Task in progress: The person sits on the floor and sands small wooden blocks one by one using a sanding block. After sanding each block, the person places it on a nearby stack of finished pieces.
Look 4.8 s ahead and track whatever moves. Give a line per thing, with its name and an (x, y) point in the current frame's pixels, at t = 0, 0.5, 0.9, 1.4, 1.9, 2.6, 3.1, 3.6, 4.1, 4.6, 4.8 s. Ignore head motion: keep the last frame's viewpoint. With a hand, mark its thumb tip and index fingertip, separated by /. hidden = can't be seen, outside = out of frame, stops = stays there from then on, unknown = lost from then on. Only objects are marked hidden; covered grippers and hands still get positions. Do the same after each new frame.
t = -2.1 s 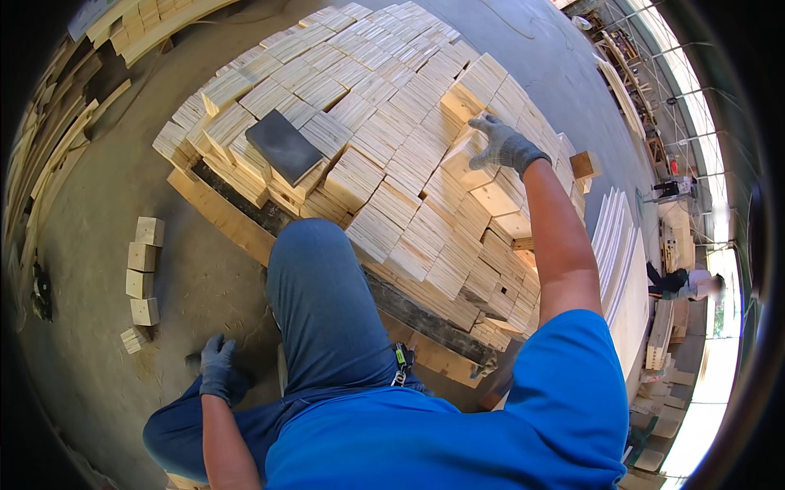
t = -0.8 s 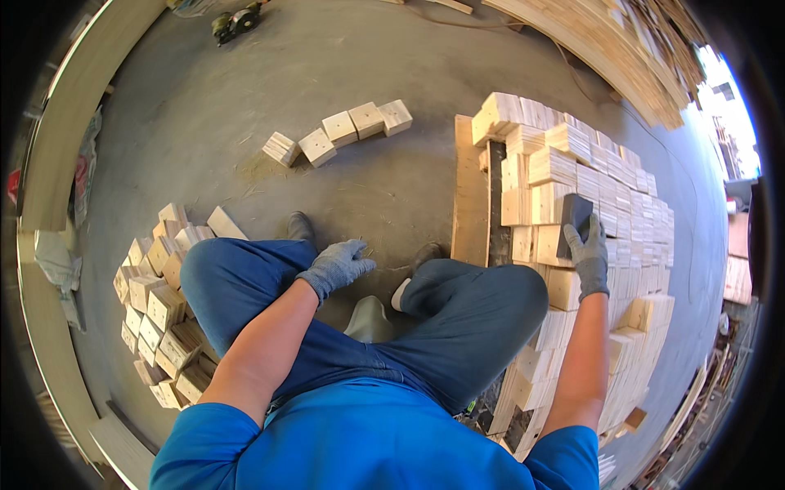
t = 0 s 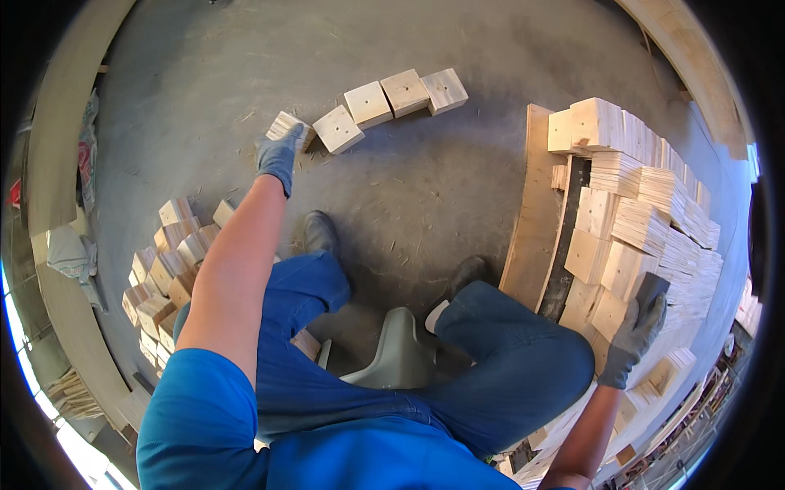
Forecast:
dark gray sanding block: (650, 298) (651, 306) (647, 284) (603, 289) (424, 328) (403, 313) (408, 329) (422, 296) (482, 271) (504, 253) (519, 285)
pale plywood block: (288, 130) (289, 136) (289, 161) (390, 253) (374, 289) (389, 258) (400, 258) (393, 266) (414, 276) (420, 290) (410, 275)
left hand: (305, 125)/(273, 131) (295, 125)/(271, 128) (292, 154)/(277, 150) (359, 264)/(381, 238) (321, 306)/(386, 287) (347, 278)/(411, 269) (356, 266)/(413, 252) (359, 275)/(415, 257) (371, 276)/(421, 259) (367, 287)/(420, 267) (358, 275)/(410, 258)
right hand: (638, 303)/(661, 296) (641, 313)/(663, 306) (636, 289)/(661, 282) (585, 319)/(623, 287) (398, 381)/(458, 338) (390, 368)/(428, 341) (394, 369)/(429, 343) (407, 345)/(449, 311) (447, 312)/(496, 276) (477, 290)/(527, 254) (477, 328)/(532, 291)

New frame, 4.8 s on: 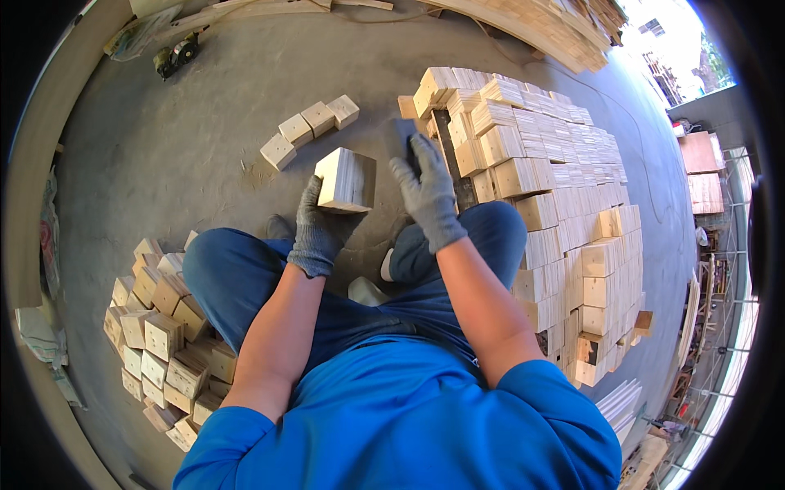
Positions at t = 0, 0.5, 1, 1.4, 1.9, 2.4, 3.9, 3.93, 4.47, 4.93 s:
dark gray sanding block: (405, 142) (404, 154) (402, 188) (382, 197) (387, 190) (406, 175) (386, 172) (389, 174) (399, 193) (400, 176)
pale plywood block: (346, 180) (353, 190) (351, 194) (336, 184) (328, 183) (342, 187) (346, 193) (347, 193) (365, 206) (383, 200)
left hand: (313, 175)/(343, 169) (320, 182)/(351, 173) (327, 187)/(345, 179) (305, 181)/(326, 169) (303, 178)/(327, 172) (316, 183)/(339, 176) (330, 193)/(344, 186) (330, 193)/(344, 185) (368, 219)/(338, 170) (345, 206)/(343, 178)
right hand: (391, 165)/(411, 138) (401, 163)/(418, 147) (408, 188)/(398, 187) (393, 193)/(385, 185) (386, 199)/(395, 178) (403, 183)/(418, 165) (384, 187)/(397, 165) (387, 185)/(398, 165) (406, 193)/(399, 185) (409, 196)/(389, 192)

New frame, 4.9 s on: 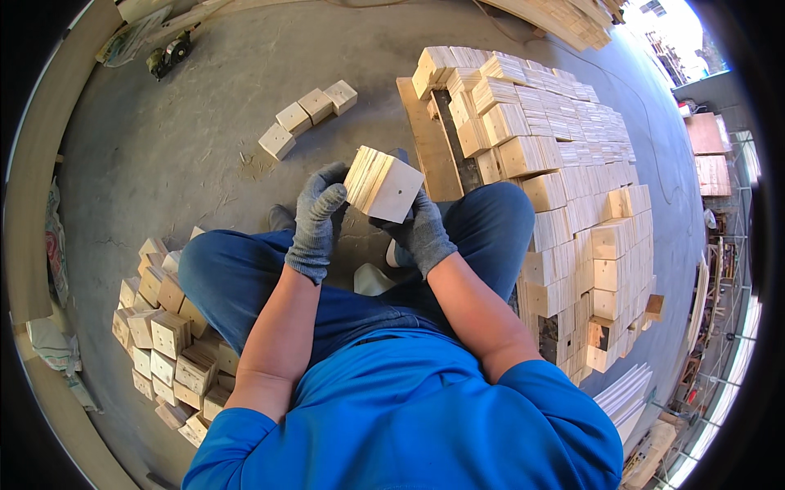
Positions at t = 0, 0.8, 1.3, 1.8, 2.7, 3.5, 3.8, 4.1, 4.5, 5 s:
dark gray sanding block: (400, 159) (396, 178) (375, 185) (369, 176) (384, 153) (396, 173) (395, 137) (410, 168) (397, 160) (363, 168)
pale plywood block: (383, 185) (318, 164) (319, 176) (326, 182) (348, 190) (352, 204) (369, 210) (368, 198) (373, 193) (355, 199)
left hand: (342, 193)/(340, 164) (305, 181)/(309, 147) (302, 175)/(317, 164) (315, 180)/(327, 169) (327, 184)/(351, 173) (351, 211)/(351, 171) (370, 224)/(358, 173) (369, 222)/(340, 165) (380, 225)/(344, 166) (378, 219)/(339, 162)
right hand: (410, 180)/(389, 176) (407, 177)/(406, 162) (375, 201)/(387, 175) (375, 200)/(386, 166) (385, 167)/(399, 138) (403, 190)/(403, 163) (405, 155)/(407, 134) (418, 179)/(424, 159) (404, 179)/(410, 153) (376, 192)/(382, 159)

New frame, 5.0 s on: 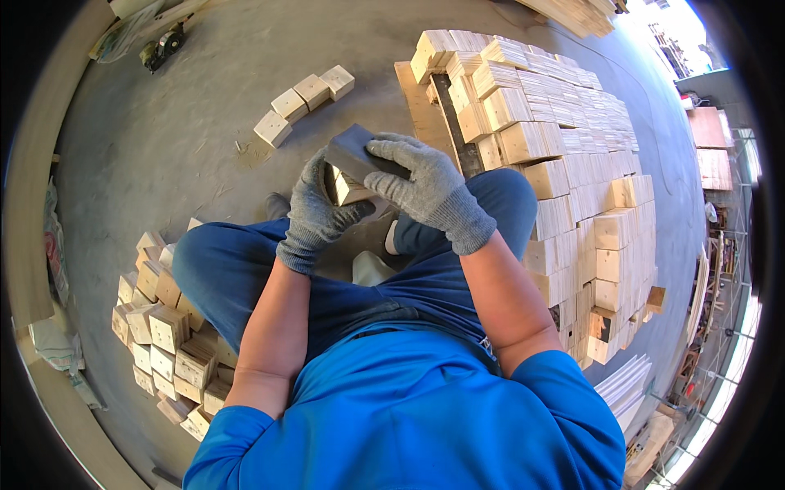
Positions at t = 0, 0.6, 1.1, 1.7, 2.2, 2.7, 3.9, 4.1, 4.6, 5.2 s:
dark gray sanding block: (358, 156) (402, 157) (392, 148) (391, 161) (390, 159) (368, 166) (552, 159) (550, 164) (555, 176) (555, 176)
pale plywood block: (351, 187) (355, 171) (362, 176) (358, 179) (356, 177) (347, 180) (318, 170) (324, 170) (363, 169) (451, 141)
left hand: (375, 207)/(333, 150) (368, 205)/(324, 147) (375, 206)/(333, 150) (372, 204)/(333, 151) (368, 201)/(329, 152) (370, 202)/(333, 150) (295, 161)/(306, 155) (304, 161)/(314, 153) (341, 162)/(349, 154) (338, 153)/(342, 137)
right hand: (372, 180)/(378, 146) (411, 181)/(419, 148) (399, 159)/(409, 140) (395, 184)/(405, 152) (392, 185)/(402, 155) (380, 192)/(385, 158) (544, 172)/(563, 163) (536, 175)/(558, 164) (431, 191)/(465, 149) (442, 166)/(469, 125)

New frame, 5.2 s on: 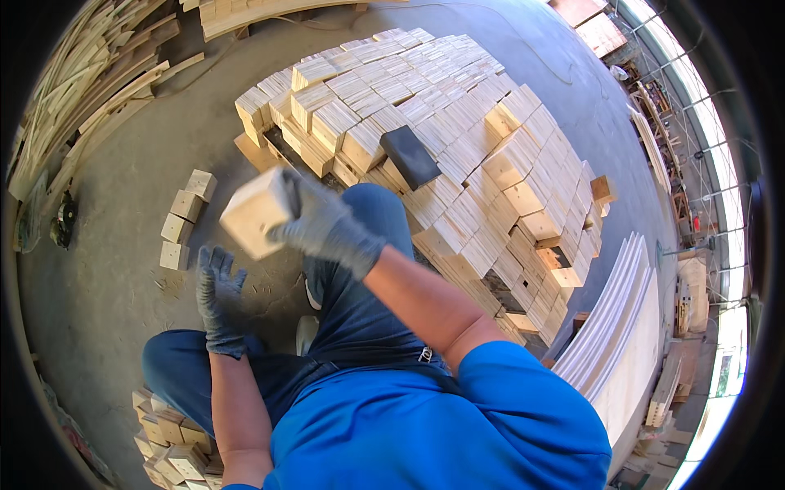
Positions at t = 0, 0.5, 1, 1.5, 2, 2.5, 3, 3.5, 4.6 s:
pale plywood block: (260, 213) (483, 112) (498, 123) stops
pale plywood block: (174, 256) (174, 256) (174, 256) (174, 256) (174, 256) (174, 256) (174, 256) (174, 260) (235, 271)
left hand: (203, 269)/(207, 247) (238, 283)/(231, 279) (245, 297)/(237, 290) (254, 295)/(244, 287) (271, 274)/(254, 268) (246, 279)/(229, 277) (194, 271)/(164, 269) (185, 273)/(163, 266) (226, 284)/(212, 275)
right hand: (271, 236)/(282, 178) (481, 120)/(503, 89) (498, 133)/(513, 107) (496, 134)/(513, 111) (403, 111)/(410, 75) (272, 199)/(271, 166) (256, 223)/(253, 194) (261, 226)/(261, 199) (257, 258)/(264, 233)

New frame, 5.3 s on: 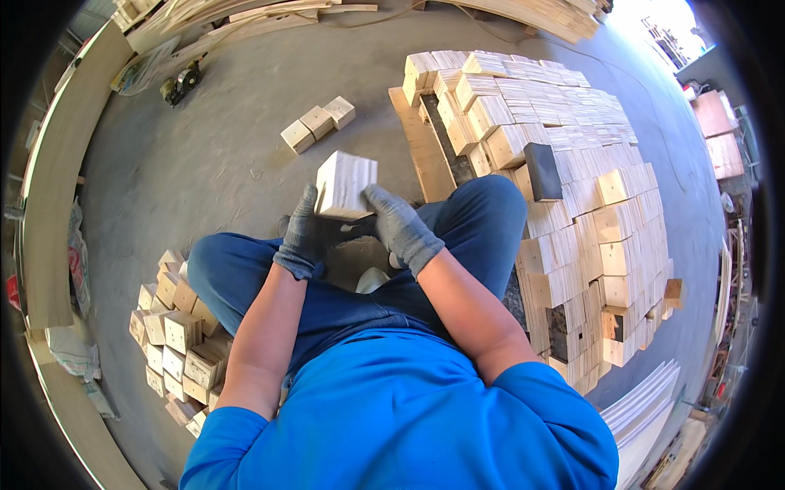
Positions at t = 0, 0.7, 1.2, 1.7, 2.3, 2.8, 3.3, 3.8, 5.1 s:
dark gray sanding block: (543, 171) (531, 149) (544, 162) (385, 125) (339, 165) (351, 135) (356, 123) (372, 113) (380, 116)
pale plywood block: (346, 185) (325, 171) (324, 167) (328, 153) (314, 152) (319, 156) (331, 157) (338, 154) (342, 157)
left hand: (306, 185)/(348, 183) (305, 177)/(322, 175) (305, 173)/(322, 170) (310, 159)/(328, 154) (304, 160)/(333, 150) (314, 156)/(332, 151) (313, 158)/(337, 153) (309, 157)/(337, 151) (315, 159)/(344, 156)
right hand: (368, 186)/(351, 191) (516, 150)/(549, 123) (532, 173)/(556, 153) (369, 151)/(396, 115) (331, 197)/(352, 149) (336, 165)/(352, 125) (345, 147)/(363, 113) (359, 136)/(379, 105) (363, 138)/(383, 108)

